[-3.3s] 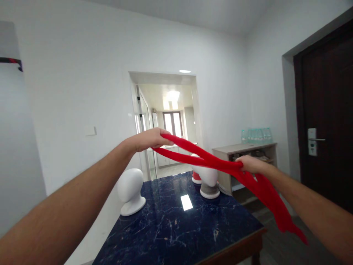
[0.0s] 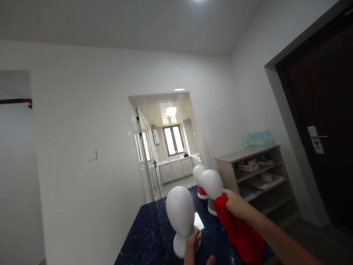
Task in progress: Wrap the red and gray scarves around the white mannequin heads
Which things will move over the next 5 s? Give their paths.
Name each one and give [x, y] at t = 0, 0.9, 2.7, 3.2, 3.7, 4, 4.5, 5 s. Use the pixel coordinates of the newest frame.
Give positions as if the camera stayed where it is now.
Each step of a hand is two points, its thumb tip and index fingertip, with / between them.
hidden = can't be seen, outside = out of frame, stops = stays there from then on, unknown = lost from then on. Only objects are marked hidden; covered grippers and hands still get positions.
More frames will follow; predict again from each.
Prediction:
red scarf: [240, 233] [217, 242] [232, 228] [239, 234] [233, 245] [232, 246] [193, 251] [185, 253]
right hand: [222, 206]/[221, 203] [216, 235]/[217, 232] unknown

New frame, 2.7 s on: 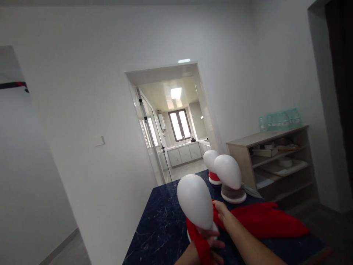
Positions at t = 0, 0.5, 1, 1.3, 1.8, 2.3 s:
red scarf: [254, 219] [263, 227] [255, 236] [251, 236] [207, 238] [199, 239]

